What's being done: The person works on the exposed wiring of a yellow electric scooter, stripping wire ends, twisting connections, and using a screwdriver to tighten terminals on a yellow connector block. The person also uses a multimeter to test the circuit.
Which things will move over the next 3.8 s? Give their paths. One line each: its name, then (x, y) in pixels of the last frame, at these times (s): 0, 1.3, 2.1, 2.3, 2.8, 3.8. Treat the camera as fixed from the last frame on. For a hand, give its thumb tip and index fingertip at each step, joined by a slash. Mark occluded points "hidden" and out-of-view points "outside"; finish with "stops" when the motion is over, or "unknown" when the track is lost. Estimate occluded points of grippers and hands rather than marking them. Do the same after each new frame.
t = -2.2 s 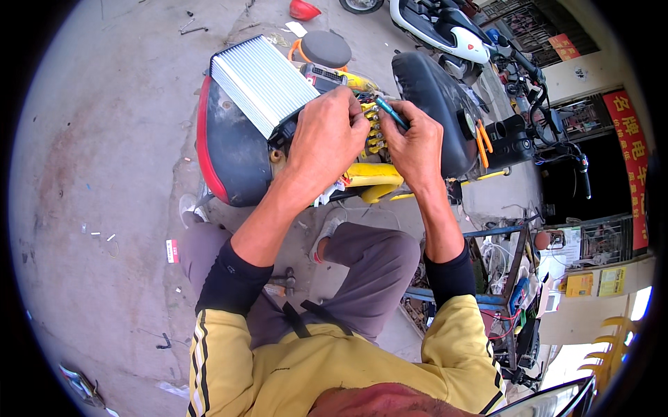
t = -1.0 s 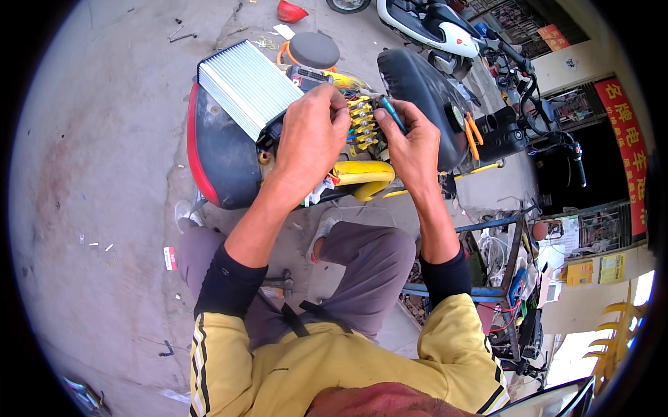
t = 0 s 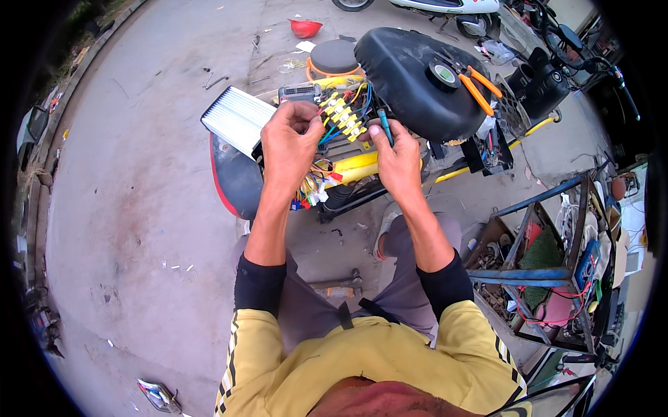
teal-handled screwdriver: (385, 125) (368, 124) (357, 120) (356, 120) (360, 119) (308, 148)
yellow terminal block: (343, 117) (333, 116) (326, 115) (326, 116) (330, 117) (343, 114)
red wire: (320, 111) (307, 111) (305, 116) (305, 118) (304, 121) (311, 117)
left hand: (317, 119)/(314, 118) (305, 118)/(300, 116) (301, 114)/(292, 117) (302, 115)/(293, 119) (293, 115)/(288, 113) (299, 112)/(296, 107)
right hand: (373, 126)/(369, 128) (359, 125)/(349, 133) (351, 125)/(343, 130) (350, 126)/(343, 130) (355, 126)/(346, 132) (322, 146)/(319, 134)

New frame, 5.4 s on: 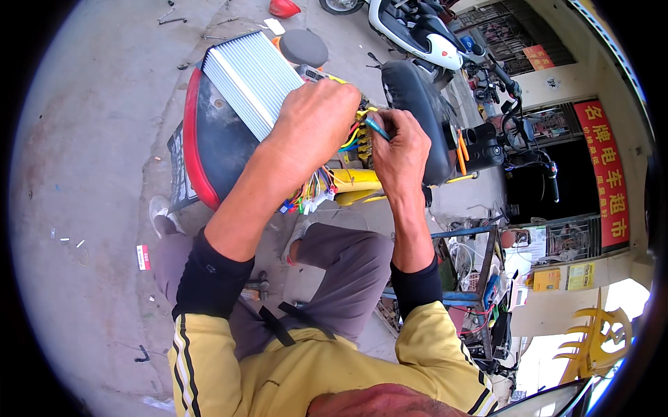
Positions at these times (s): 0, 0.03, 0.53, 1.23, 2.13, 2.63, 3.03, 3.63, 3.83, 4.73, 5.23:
teal-handled screwdriver: (377, 128) (376, 128) (373, 129) (364, 140) (365, 138) (354, 144) (348, 143) (349, 143) (352, 144) (368, 146) (377, 135)
yellow terminal block: (364, 136) (365, 135) (363, 138) (365, 120) (364, 118) (363, 121) (361, 119) (361, 119) (363, 121) (364, 120) (368, 114)
right hand: (372, 117)/(380, 116) (372, 117)/(380, 116) (371, 121)/(378, 114) (354, 134)/(366, 133) (349, 134)/(358, 134) (343, 137)/(352, 135) (338, 134)/(350, 134) (337, 133)/(350, 133) (339, 134)/(351, 133) (358, 129)/(372, 119) (363, 125)/(369, 115)

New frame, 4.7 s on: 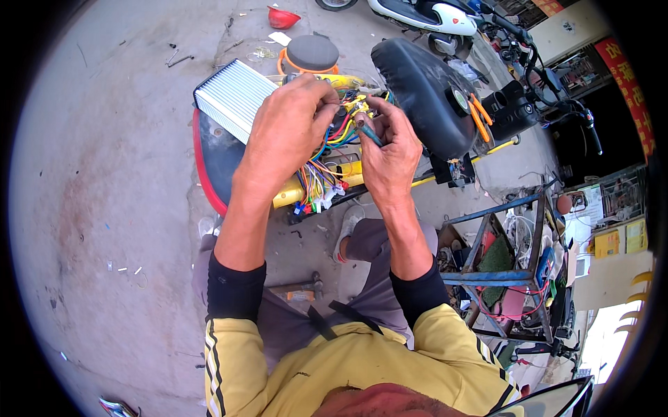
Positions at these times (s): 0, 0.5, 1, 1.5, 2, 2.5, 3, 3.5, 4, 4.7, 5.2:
teal-handled screwdriver: (371, 134) (373, 122) (371, 131) (396, 131) (380, 129) (381, 137) (373, 142) (389, 141) (357, 134) (352, 130) (350, 132)
left hand: (331, 108)/(327, 101) (334, 115)/(332, 105) (333, 105)/(321, 108) (331, 106)/(323, 105) (337, 109)/(330, 109) (340, 110)/(327, 116) (337, 105)/(325, 111) (333, 115)/(326, 108) (333, 113)/(326, 107) (336, 109)/(330, 107) (337, 110)/(331, 104)
right hand: (356, 121)/(367, 107) (356, 116)/(359, 104) (366, 121)/(356, 109) (377, 120)/(379, 110) (361, 120)/(361, 106) (365, 122)/(361, 112) (364, 119)/(360, 112) (373, 127)/(379, 120) (337, 130)/(361, 132) stops

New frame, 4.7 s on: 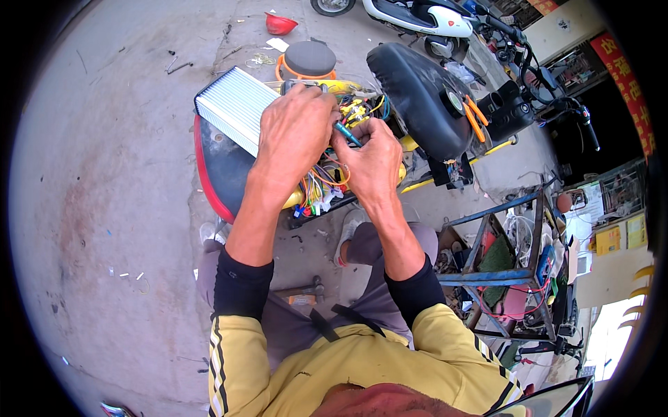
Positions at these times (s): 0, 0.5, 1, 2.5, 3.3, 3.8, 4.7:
teal-handled screwdriver: (348, 134) (346, 136) (346, 135) (364, 108) (358, 106) hidden hidden
yellow terminal block: (355, 115) (354, 114) (355, 113) (362, 127) stops
right hand: (336, 135)/(357, 139) (336, 136)/(355, 139) (337, 136)/(354, 137) (388, 122)/(382, 110) (383, 114)/(385, 105) (384, 108)/(380, 101) (376, 110)/(379, 105)

